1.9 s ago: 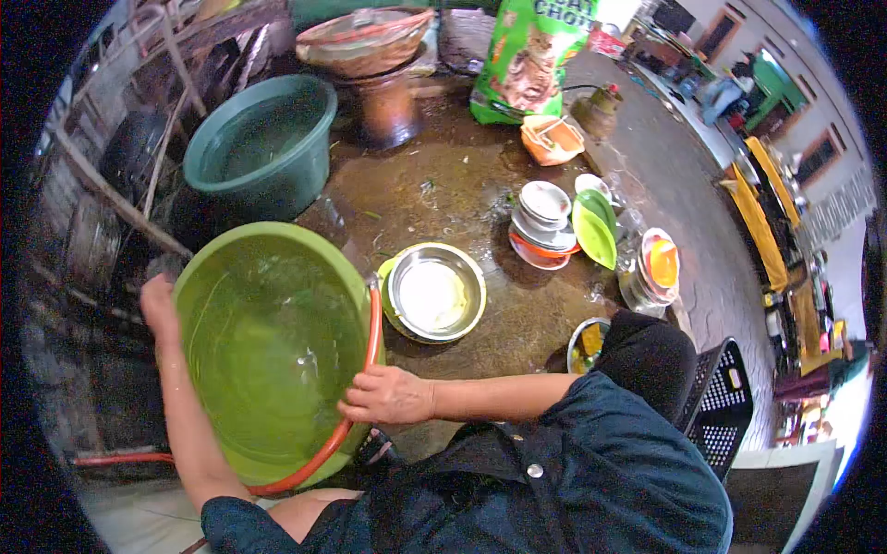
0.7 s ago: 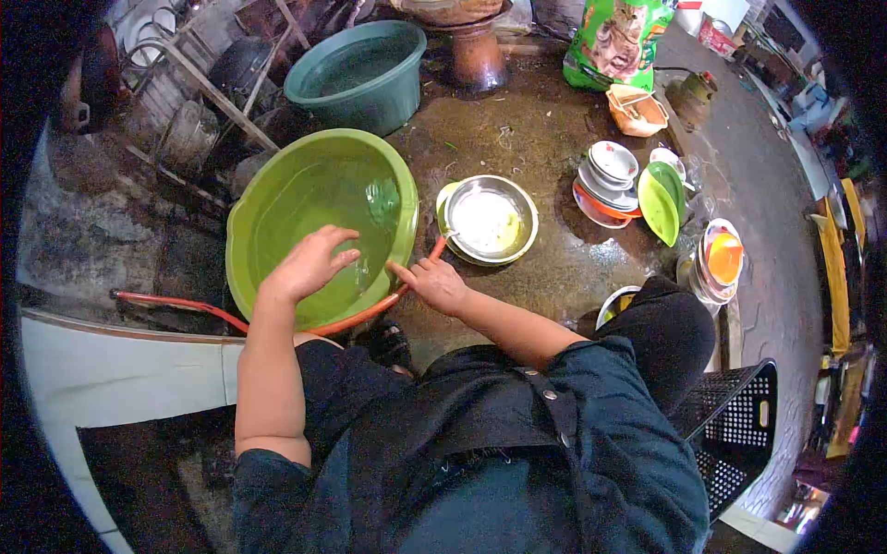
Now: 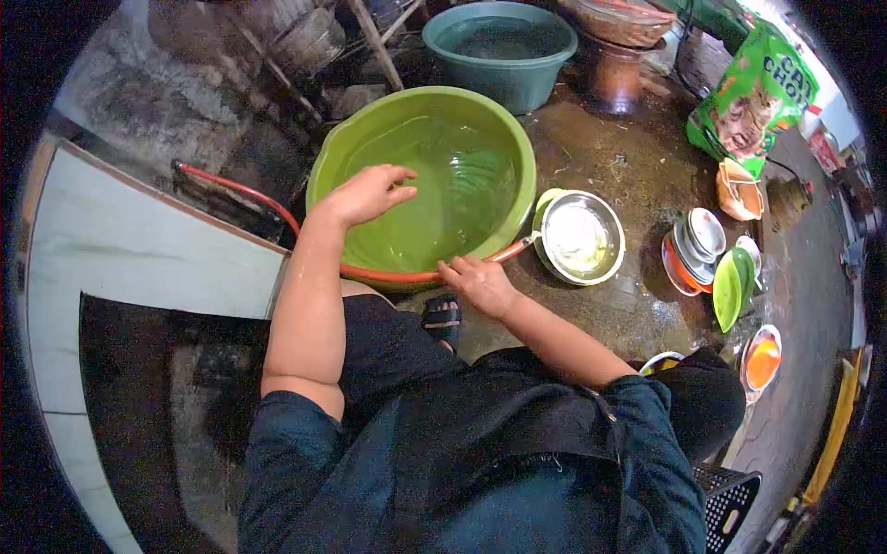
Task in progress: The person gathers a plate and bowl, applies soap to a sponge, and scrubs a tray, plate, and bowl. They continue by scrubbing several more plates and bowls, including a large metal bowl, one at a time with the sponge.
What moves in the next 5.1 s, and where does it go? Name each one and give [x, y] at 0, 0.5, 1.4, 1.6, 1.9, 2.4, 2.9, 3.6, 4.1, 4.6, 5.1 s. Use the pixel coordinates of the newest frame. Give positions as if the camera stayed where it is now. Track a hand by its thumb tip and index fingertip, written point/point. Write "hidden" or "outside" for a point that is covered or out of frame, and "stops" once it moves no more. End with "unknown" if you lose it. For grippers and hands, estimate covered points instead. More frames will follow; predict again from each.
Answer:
orange water hose: [367, 276] [376, 275] [319, 198] stops
large metal bowl: [581, 237] [581, 237] [578, 237] [573, 240] [552, 266] [528, 287] stops
lime green leaf-shaped dish: [726, 294] [726, 294] [726, 294] [726, 294] [726, 294] [726, 294] [726, 294] [726, 294] [727, 291] [731, 276] [570, 297]
left hand: [412, 193]/[408, 178] [417, 194]/[415, 179] [508, 219]/[515, 193] [498, 228]/[506, 202] [490, 263]/[502, 234] [521, 323]/[535, 283] [582, 345]/[602, 311] [554, 310]/[564, 281] [535, 273]/[537, 249] [534, 268]/[536, 245] [545, 275]/[549, 251]
right hand: [461, 282]/[446, 266] [461, 284]/[450, 264] [598, 219]/[616, 205] [590, 207]/[603, 201] [569, 225]/[578, 220] [530, 262]/[532, 260] [541, 260]/[543, 256] [723, 331]/[725, 340] [725, 320]/[721, 322] [733, 314]/[733, 315] [602, 293]/[602, 295]

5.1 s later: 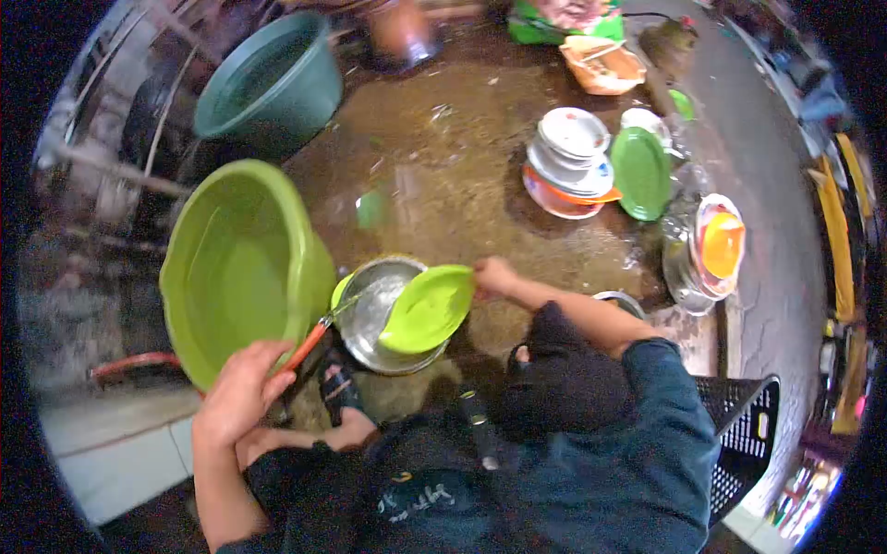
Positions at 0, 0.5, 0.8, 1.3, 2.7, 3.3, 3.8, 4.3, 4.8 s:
lime green leaf-shaped dish: [428, 309] [399, 304] stops
dark green oval plate: [640, 173] [640, 173] [643, 173] [646, 169] [426, 306] stops
stack of white patterned bowls and plates with an orange dish: [570, 162] [570, 162] [570, 162] [570, 162] [570, 162] [572, 162] [572, 160] [571, 162] [534, 212]
left hand: [291, 379]/[288, 347] [296, 380]/[294, 347] [307, 374]/[305, 342] [316, 369]/[315, 339] [297, 379]/[297, 351] [307, 372]/[303, 346] [310, 374]/[310, 349] [311, 367]/[310, 341] [316, 374]/[318, 344]
right hand: [470, 281]/[474, 280] [590, 230]/[590, 232] [638, 212]/[641, 219] [650, 204]/[649, 204] [506, 250]/[506, 245] [581, 211]/[580, 207] [573, 205]/[580, 197] [573, 209]/[582, 199] [564, 244]/[561, 235]

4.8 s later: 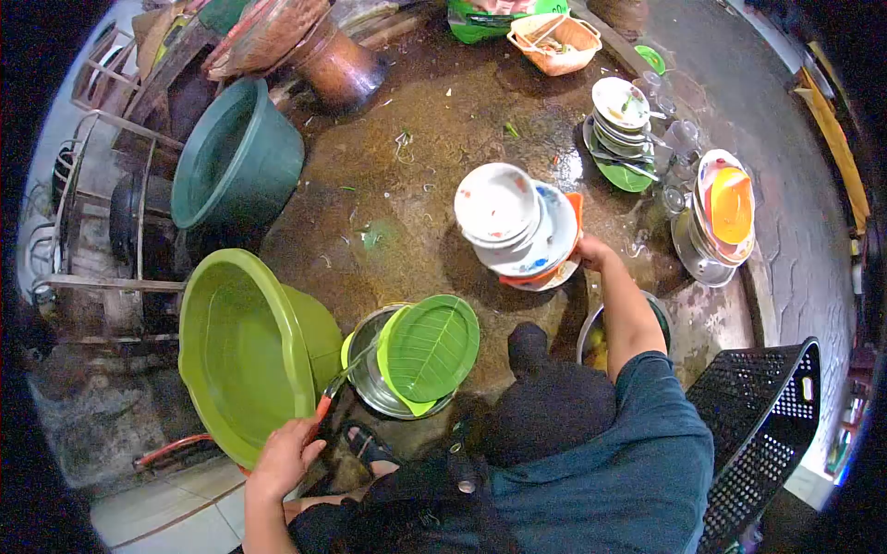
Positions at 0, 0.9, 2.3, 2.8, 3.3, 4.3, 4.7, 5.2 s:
stack of white patterned bowls and plates with an orange dish: [518, 226] [451, 280] stops
green dish soap pouch: [646, 328] [646, 328] [631, 338] [660, 357] [645, 368] [641, 342] stops
left hand: [323, 449]/[319, 421] [332, 454]/[328, 429] [344, 453]/[343, 428] [350, 456]/[349, 430] [365, 462]/[366, 435] [355, 462]/[353, 436] [354, 458]/[350, 431] [355, 454]/[348, 429]
right hand: [561, 248]/[557, 238] [514, 267]/[513, 249] [629, 352]/[637, 334] [662, 376]/[669, 361] [653, 384]/[657, 367] [656, 380]/[661, 352] [596, 376]/[597, 359] [609, 337]/[616, 319]

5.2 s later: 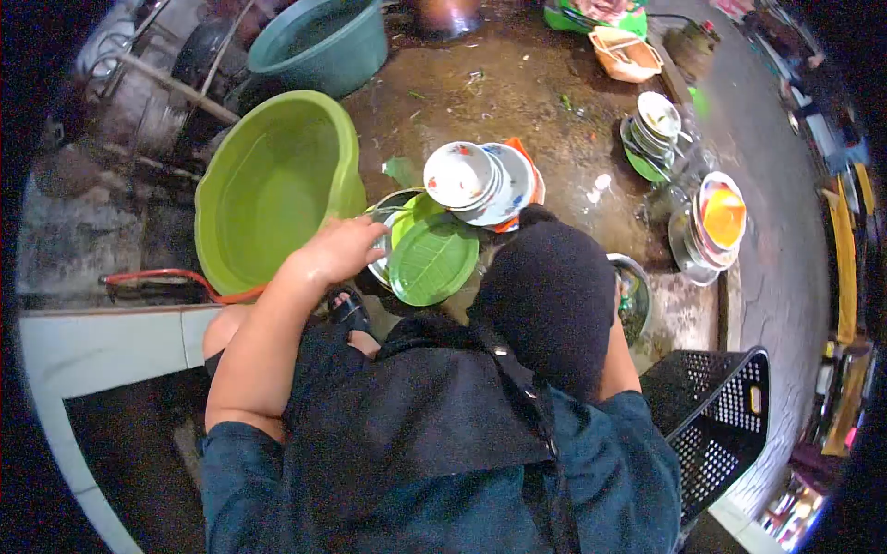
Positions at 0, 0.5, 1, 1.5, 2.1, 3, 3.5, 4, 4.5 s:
dark green oval plate: [434, 259] [435, 261] [414, 251] [414, 240] [451, 173] [459, 206] [468, 199] [461, 200] [459, 199]
yellow-brown sponge: hidden hidden hidden hidden [385, 153] [453, 182] [481, 181] [463, 200] [426, 214]
left hand: [382, 254]/[383, 233] [412, 260]/[397, 241] [384, 245]/[380, 233] [383, 236]/[385, 233] [392, 181]/[407, 174] [414, 201]/[419, 200] [424, 195]/[428, 188] [418, 190]/[424, 186] [411, 194]/[420, 193]
right hand: [597, 284]/[607, 271] [621, 194]/[630, 182] [608, 231]/[616, 220] [626, 256]/[623, 255] [411, 166]/[409, 132] [467, 182]/[471, 168] [471, 196]/[476, 178] [468, 205]/[468, 192] [457, 218]/[445, 198]

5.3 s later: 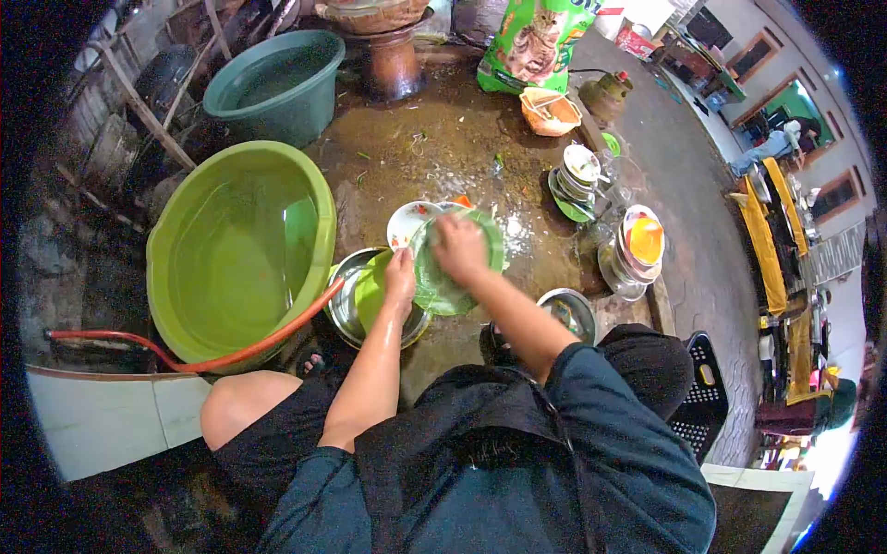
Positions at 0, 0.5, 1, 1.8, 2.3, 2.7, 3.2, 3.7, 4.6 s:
lime green leaf-shaped dish: [371, 294] [371, 294] [371, 294] [371, 294] [371, 294] [383, 292] [404, 294] [401, 301] [386, 306]
dark green oval plate: [457, 262] [442, 243] [463, 225] [471, 234] [492, 259] [517, 276] [500, 289] stops
yellow-brown sponge: [439, 234] [482, 205] [500, 163] [515, 260] [520, 303] [524, 310] [507, 337] [405, 282] [395, 261]
left hand: [410, 250]/[411, 247] [419, 266]/[426, 266] [448, 261]/[455, 264] [444, 255]/[433, 242] [439, 263]/[432, 262] [374, 309]/[352, 305] [391, 310]/[385, 307] [380, 295]/[379, 293] [358, 285]/[373, 284]
right hand: [443, 242]/[444, 225] [477, 220]/[494, 202] [493, 174]/[495, 165] [475, 233]/[451, 237] [513, 280]/[511, 278] [526, 292]/[525, 290] [504, 309]/[499, 331] [401, 294]/[406, 277] [393, 275]/[394, 262]

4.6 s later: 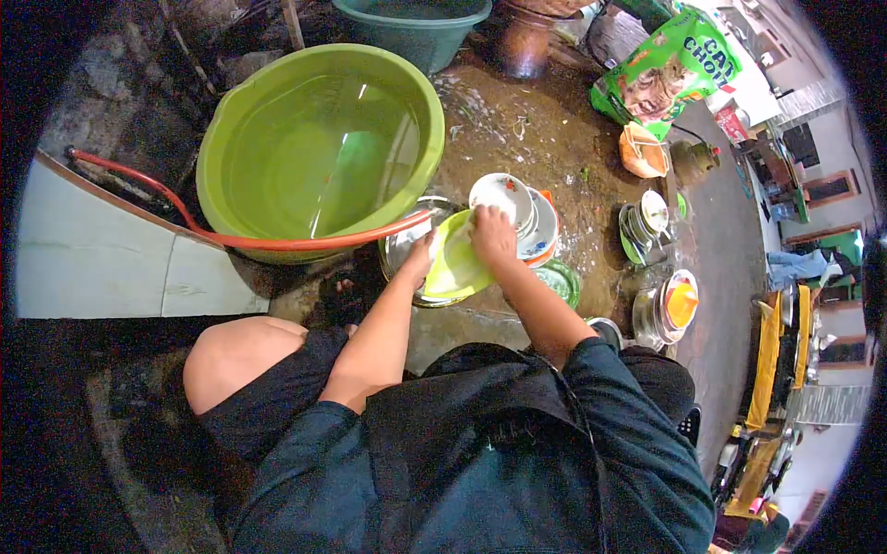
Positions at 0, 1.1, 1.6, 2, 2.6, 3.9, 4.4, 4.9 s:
lime green leaf-shaped dish: [459, 258] [496, 235] [516, 223] [498, 221] [550, 242] [551, 244] [542, 252] [537, 261]
yellow-brown sponge: [478, 220] [542, 196] [562, 188] [504, 278] [535, 256] hidden [567, 223] [546, 238]
left hand: [433, 227]/[443, 232] [483, 242]/[497, 243] [508, 237]/[522, 234] [468, 216]/[482, 218] [535, 246]/[538, 246] [512, 223]/[521, 227] [517, 227]/[520, 223] [515, 234]/[519, 234]
right hand: [471, 233]/[477, 221] [533, 202]/[543, 188] [554, 194]/[554, 187] [517, 252]/[510, 245] [551, 242]/[543, 240] [541, 242]/[525, 239] [574, 229]/[588, 213] [544, 242]/[553, 235]

